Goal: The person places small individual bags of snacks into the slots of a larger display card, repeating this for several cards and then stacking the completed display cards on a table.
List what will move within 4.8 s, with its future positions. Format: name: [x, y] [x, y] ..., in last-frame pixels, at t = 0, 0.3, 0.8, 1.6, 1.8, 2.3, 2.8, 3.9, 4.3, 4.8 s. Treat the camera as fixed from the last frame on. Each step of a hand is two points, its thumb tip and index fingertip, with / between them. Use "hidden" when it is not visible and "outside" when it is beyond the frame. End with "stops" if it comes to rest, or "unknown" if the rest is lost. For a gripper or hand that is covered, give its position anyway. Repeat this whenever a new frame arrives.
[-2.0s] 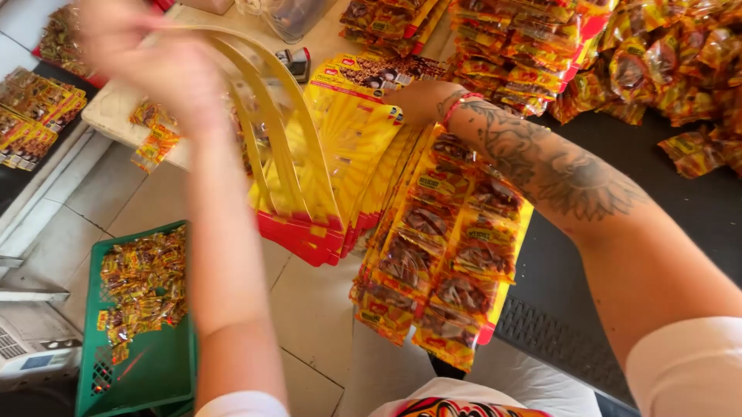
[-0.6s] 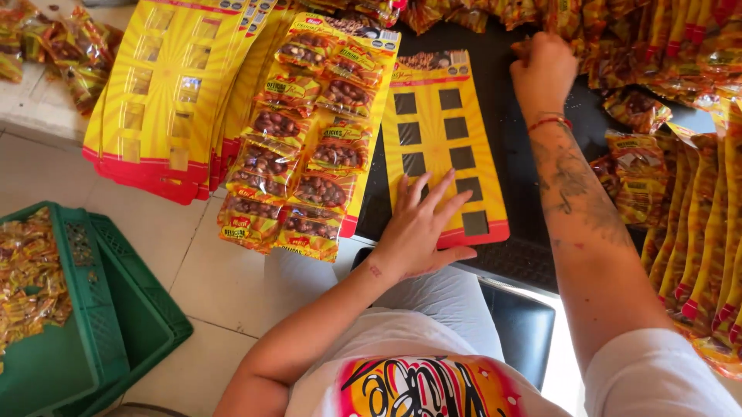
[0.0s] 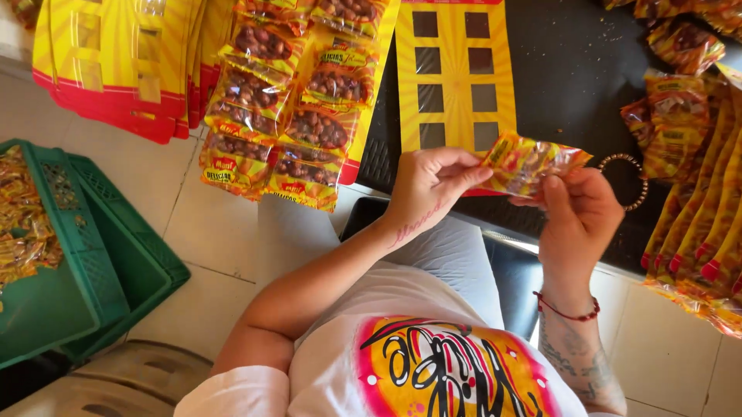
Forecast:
small orange snack bag: [531, 166] [462, 237] [430, 178] [440, 199] stops
small orange snack bag: hidden hidden hidden [585, 50] [520, 166] [503, 172] [435, 180] [444, 151] stops
small orange snack bag: hidden hidden hidden hidden hidden hidden hidden outside [513, 92] [484, 117]
left hand: [490, 176]/[490, 169] [478, 234]/[476, 212] [420, 147]/[409, 146] [478, 177]/[485, 141] [505, 174]/[526, 133] [485, 205]/[483, 191] [429, 144]/[431, 147] [461, 173]/[454, 128] [516, 139]/[512, 51] [481, 160]/[472, 117]
right hand: [552, 179]/[559, 185] [470, 227]/[477, 219] [446, 152]/[459, 148] [603, 57]/[660, 52] [534, 138]/[550, 141] [537, 146]/[539, 155] [457, 150]/[464, 135] outside [542, 81]/[549, 77] [519, 108]/[518, 113]

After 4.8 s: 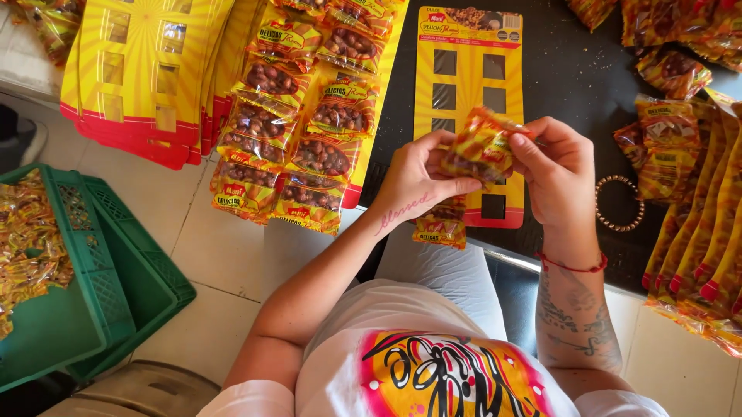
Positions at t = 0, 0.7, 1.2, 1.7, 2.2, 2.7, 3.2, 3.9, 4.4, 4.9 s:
small orange snack bag: [482, 146] [455, 186] [446, 142] stops
small orange snack bag: hidden hidden hidden hidden [470, 113] [448, 129] [449, 107] stops
small orange snack bag: hidden hidden hidden hidden hidden hidden hidden [474, 90] [489, 78] [444, 100]
left hand: [480, 187]/[470, 147] [469, 154]/[457, 127] [464, 131]/[446, 115] [460, 136]/[458, 112] [471, 116]/[468, 88] [432, 93]/[437, 96] [469, 97]/[456, 81] [461, 93]/[453, 93] [454, 95]/[439, 106] [432, 77]/[436, 72]
right hand: [515, 137]/[514, 142] [482, 163]/[503, 148] [482, 67]/[501, 47] outside [504, 94]/[520, 59] [457, 105]/[471, 91] [512, 17]/outside [464, 112]/[510, 47] [521, 53]/[533, 57] [465, 71]/[474, 56]

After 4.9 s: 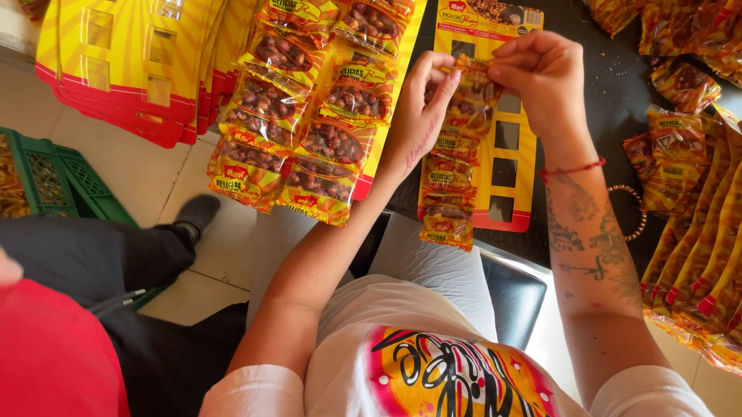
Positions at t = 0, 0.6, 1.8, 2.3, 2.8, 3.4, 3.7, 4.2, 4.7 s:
small orange snack bag: [467, 98] [458, 71] [463, 64] stops
small orange snack bag: hidden hidden [524, 246] [509, 221] stops
small orange snack bag: hidden hidden hidden hidden hidden [578, 144] [530, 229] [509, 175] [510, 181]
left hand: [457, 73]/[460, 69] [458, 81]/[451, 64] [523, 228]/[533, 232] [499, 173]/[501, 179] [533, 262]/[530, 220] [567, 175]/[557, 150] [562, 212]/[546, 221] [496, 132]/[500, 139] [542, 223]/[543, 170]
right hand: [487, 70]/[498, 55] [454, 41]/[453, 42] [515, 263]/[522, 242] [519, 190]/[526, 191] [630, 54]/[636, 49] [594, 161]/[597, 173] [565, 202]/[571, 200] [530, 152]/[540, 142] unknown

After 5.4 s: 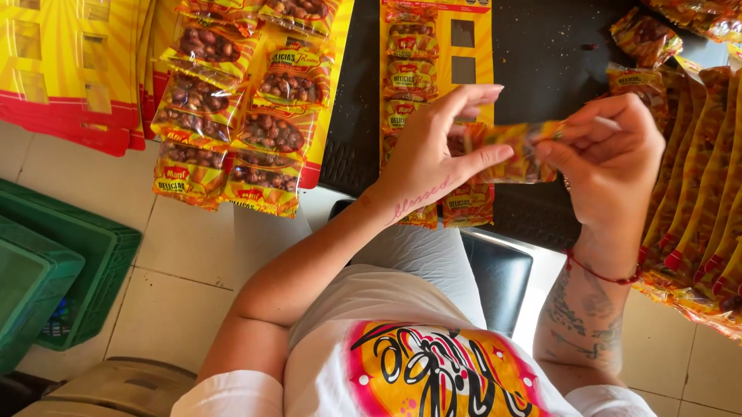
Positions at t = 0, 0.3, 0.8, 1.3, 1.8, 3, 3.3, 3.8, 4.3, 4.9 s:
small orange snack bag: [516, 153] [469, 186] [475, 105] [466, 114] stops
small orange snack bag: hidden hidden hidden hidden [518, 75] [461, 71] stops
small orange snack bag: hidden hidden hidden hidden hidden hidden hidden [488, 128] [509, 124] [457, 38]
left hand: [509, 154]/[502, 99] [487, 156]/[475, 156] [462, 85]/[457, 78] [493, 119]/[478, 97] [535, 113]/[514, 72] [383, 225]/[382, 226] [368, 225]/[370, 226] [461, 164]/[459, 98] [452, 225]/[439, 200] [377, 230]/[371, 230]
right hand: [533, 140]/[570, 127] [491, 156]/[517, 126] [501, 63]/[509, 46] outside [541, 53]/[567, 42] outside outside [535, 112]/[542, 127] [525, 82]/[533, 84] [475, 5]/outside

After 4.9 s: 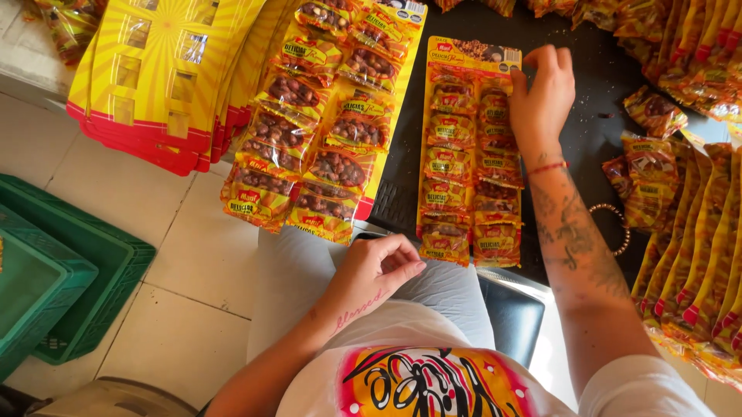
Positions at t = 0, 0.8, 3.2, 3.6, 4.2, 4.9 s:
small orange snack bag: [445, 242] [460, 232] hidden hidden hidden hidden
small orange snack bag: [446, 199] [468, 193] hidden hidden hidden hidden
small orange snack bag: [495, 104] [525, 106] hidden hidden hidden hidden
left hand: [427, 269]/[420, 268] [453, 238]/[455, 261] [364, 312]/[374, 311] outside outside outside
right hand: [513, 80]/[523, 74] [499, 283]/[463, 271] unknown

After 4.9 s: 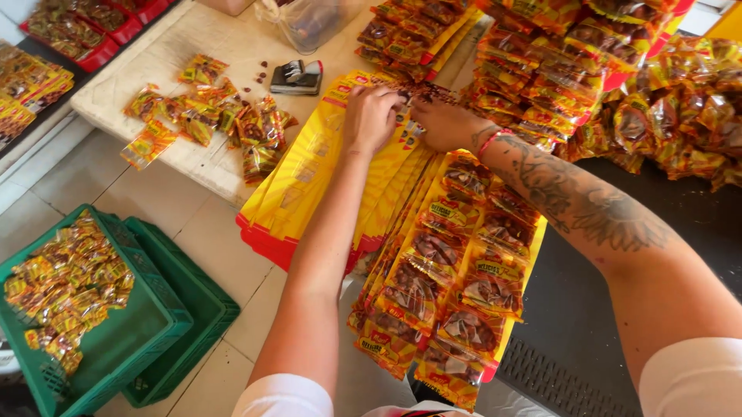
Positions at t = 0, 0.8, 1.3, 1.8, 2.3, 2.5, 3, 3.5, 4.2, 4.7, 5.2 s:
yellow slotted display card: [319, 168] [327, 162] [338, 240] outside [641, 382] [679, 358] stops
small orange snack bag: hidden hidden hidden hidden hidden [647, 135] outside [652, 391] outside outside outside
left hand: [391, 108]/[400, 108] [410, 104]/[399, 90] unknown
right hand: [420, 138]/[406, 112] [400, 154]/[397, 120] [396, 141]/[396, 100] outside/[587, 371] [673, 263]/[687, 249] [647, 193]/[633, 173] outside outside/[716, 400] [602, 382]/[629, 378] [654, 225]/[624, 202] unknown

